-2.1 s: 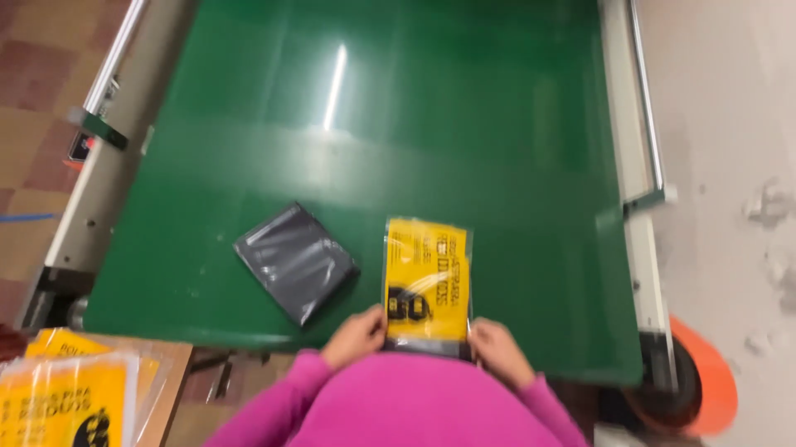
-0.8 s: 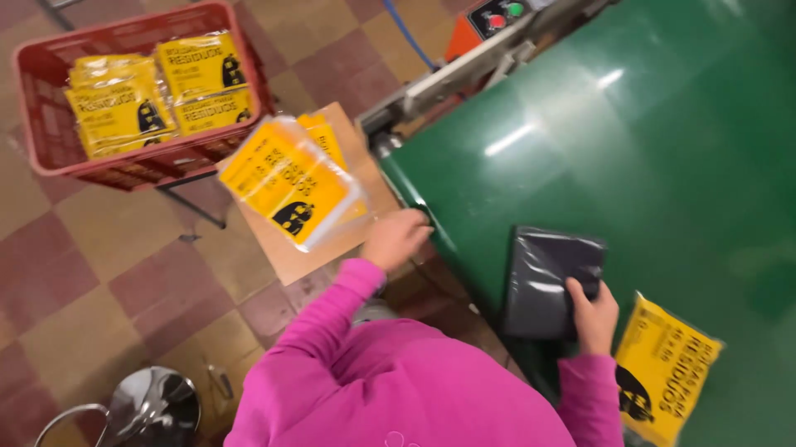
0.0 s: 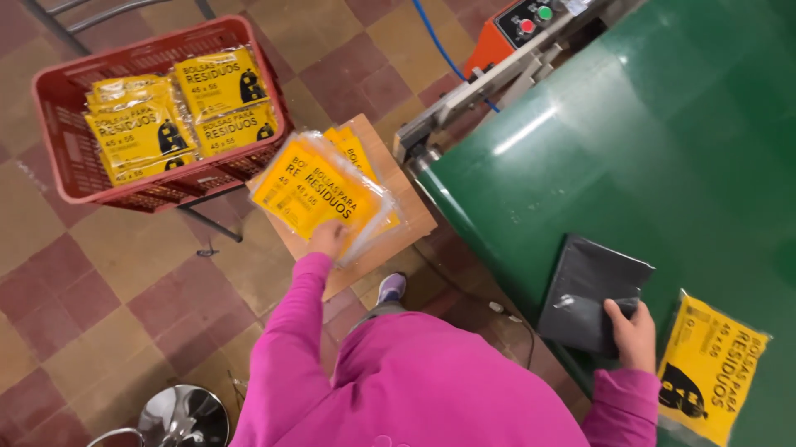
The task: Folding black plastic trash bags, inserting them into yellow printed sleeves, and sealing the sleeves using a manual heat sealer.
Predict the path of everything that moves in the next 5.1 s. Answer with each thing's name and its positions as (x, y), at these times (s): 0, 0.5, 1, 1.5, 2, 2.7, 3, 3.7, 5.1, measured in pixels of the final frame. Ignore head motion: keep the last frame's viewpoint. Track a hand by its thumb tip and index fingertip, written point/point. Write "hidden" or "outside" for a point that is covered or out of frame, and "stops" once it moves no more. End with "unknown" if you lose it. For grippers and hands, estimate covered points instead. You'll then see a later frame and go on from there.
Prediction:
yellow printed sleeve: (328, 196) (590, 189) (605, 209) (649, 235) (629, 225) outside (746, 366) (721, 364) outside
black plastic trash bag bundle: (595, 296) (586, 336) (591, 342) (556, 314) (564, 302) (777, 329) hidden hidden hidden
left hand: (348, 230)/(345, 228) (602, 241)/(599, 235) (602, 267)/(600, 262) (641, 293)/(644, 286) (566, 248)/(566, 242) (744, 296)/(755, 286) (693, 371)/(697, 366) (739, 430)/(770, 375) outside
right hand: (607, 301)/(615, 301) (622, 354)/(631, 344) (629, 367)/(629, 352) (602, 312)/(605, 311) (638, 295)/(627, 297) outside (760, 432)/(752, 433) (718, 430)/(718, 434) outside

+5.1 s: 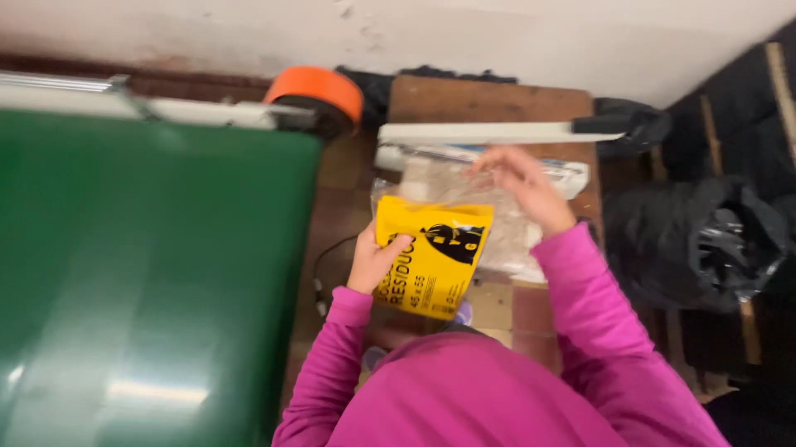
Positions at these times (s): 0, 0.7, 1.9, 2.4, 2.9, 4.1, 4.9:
yellow printed sleeve: hidden (507, 226) (516, 200) stops
yellow printed sleeve: (429, 255) (459, 218) (438, 196) stops
white heat sealer arm with black handle: (498, 130) (498, 130) (498, 130) (498, 130) (483, 145) stops
left hand: (409, 239)/(409, 220) (433, 173)/(428, 178) (477, 198)/(469, 167) (480, 195)/(470, 165) (483, 194)/(470, 166) (463, 196)/(429, 171) (544, 198)/(526, 168)
right hand: (489, 173)/(477, 170) (531, 193)/(530, 191) (485, 194)/(484, 172) (505, 158)/(504, 138) (514, 141)/(523, 141) stops

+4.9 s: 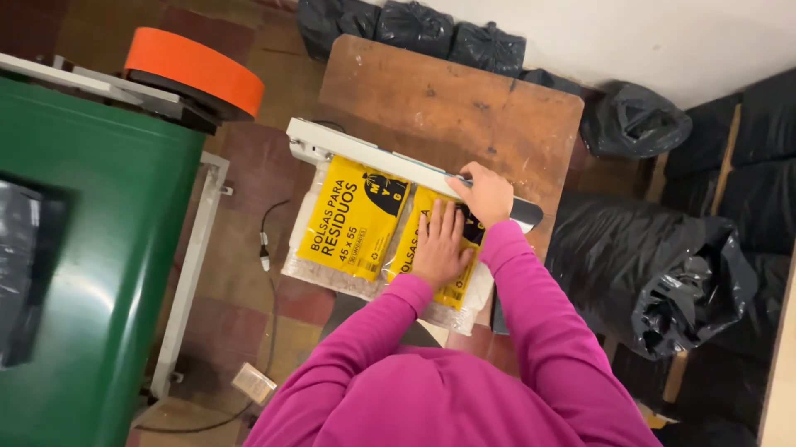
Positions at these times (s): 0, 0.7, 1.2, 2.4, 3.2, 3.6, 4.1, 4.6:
yellow printed sleeve: (435, 246) (435, 246) (435, 246) (442, 247) (433, 244) (234, 430) outside outside
yellow printed sleeve: (354, 217) (354, 217) (354, 217) (366, 220) (256, 366) outside outside outside
white heat sealer arm with black handle: (414, 170) (414, 168) (414, 170) (442, 168) (442, 168) hidden hidden hidden
left hand: (472, 249)/(459, 208) (467, 271)/(440, 219) (454, 282)/(433, 232) (353, 228)/(319, 200) (267, 411)/(244, 412) outside outside outside
right hand: (449, 179)/(463, 174) (448, 179)/(462, 176) (448, 180)/(461, 178) (465, 232)/(465, 235) (440, 264)/(426, 242) outside outside outside

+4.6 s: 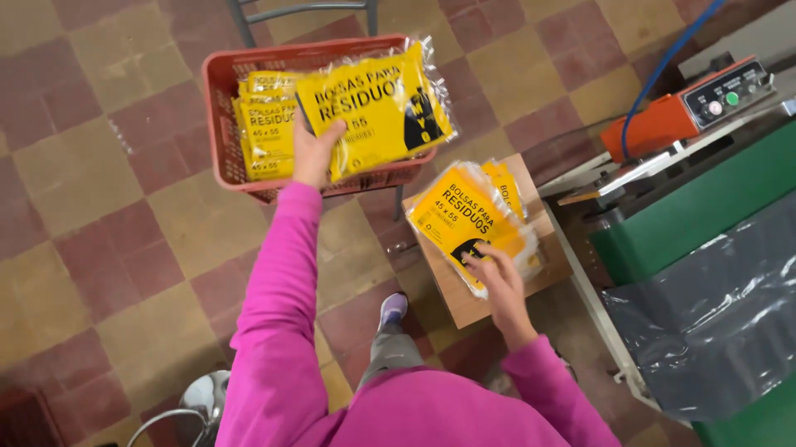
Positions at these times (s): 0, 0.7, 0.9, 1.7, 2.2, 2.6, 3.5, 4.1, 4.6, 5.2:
black plastic trash bag bundle: (721, 310) (721, 310) (748, 307) outside (750, 286) (769, 289) (744, 314) (755, 328) (753, 353) (766, 353)
left hand: (341, 124)/(318, 98) (559, 268)/(558, 262) (599, 280)/(589, 271) (738, 232)/(720, 250) (725, 237)/(713, 220) (728, 234)/(710, 228) (733, 314)/(766, 291) (740, 333)/(721, 327) (780, 316)/(778, 304) outside
right hand: (487, 263)/(481, 249) (688, 443)/(673, 436) (685, 416)/(676, 402) outside outside outside (746, 290)/(787, 284) (689, 342)/(711, 331) (723, 424)/(713, 408) outside

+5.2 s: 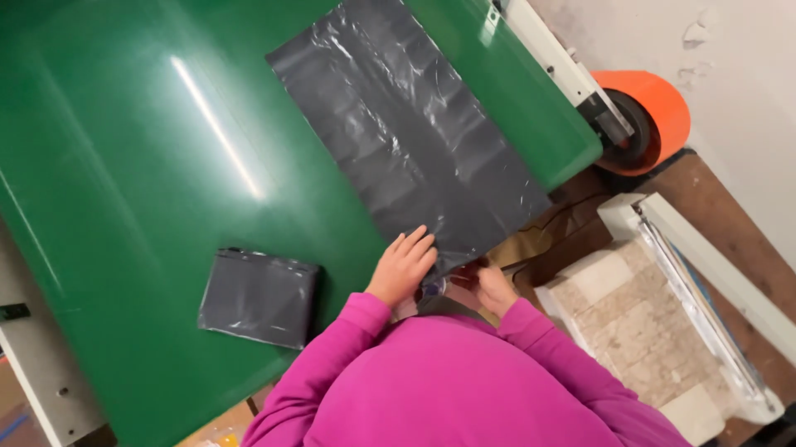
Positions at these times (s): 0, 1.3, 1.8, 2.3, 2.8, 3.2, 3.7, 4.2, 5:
black plastic trash bag bundle: (408, 137) (395, 151) (414, 177) (416, 179) (412, 176) (440, 175) (456, 175) (421, 164) (428, 164)
left hand: (423, 261)/(432, 246) (330, 180)/(330, 191) (327, 190)/(335, 196) (415, 178)/(395, 145) (394, 251)/(386, 246) (389, 151)/(408, 187) (425, 154)/(411, 150) (263, 409)/(261, 405) outside
right hand: (467, 265)/(459, 252) (392, 66)/(389, 45) (485, 161)/(466, 153) (381, 179)/(379, 141) (427, 229)/(408, 194) (473, 213)/(469, 211) (476, 151)/(492, 108) (415, 165)/(426, 156) (419, 178)/(434, 159)

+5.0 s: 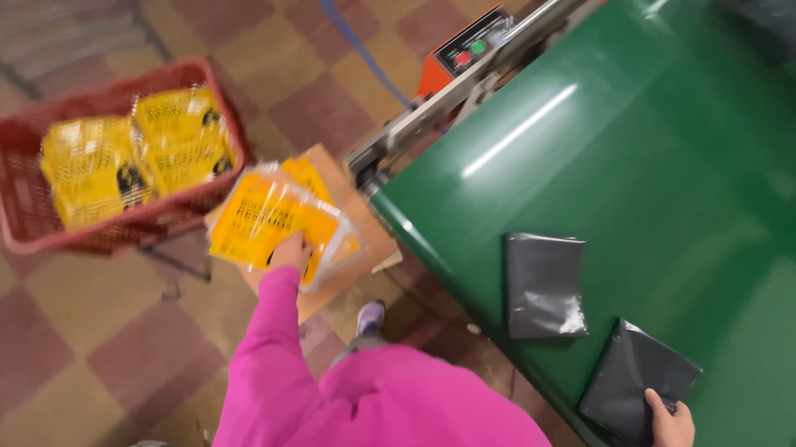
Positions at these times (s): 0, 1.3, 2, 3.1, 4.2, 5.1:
black plastic trash bag bundle: (639, 382) outside (617, 401) (691, 382) hidden hidden
yellow printed sleeve: (274, 226) (636, 293) (677, 327) (682, 338) hidden hidden
translucent printed sleeve: hidden hidden (320, 240) (320, 240) (307, 225) hidden
left hand: (314, 246)/(304, 244) (659, 377)/(662, 370) (713, 404)/(720, 397) (659, 344)/(656, 338) (336, 246)/(325, 237) (226, 208)/(232, 210)
right hand: (649, 387)/(668, 399) outside (651, 402)/(651, 399) (731, 415)/(719, 420) (571, 291)/(577, 295) (569, 288)/(576, 293)

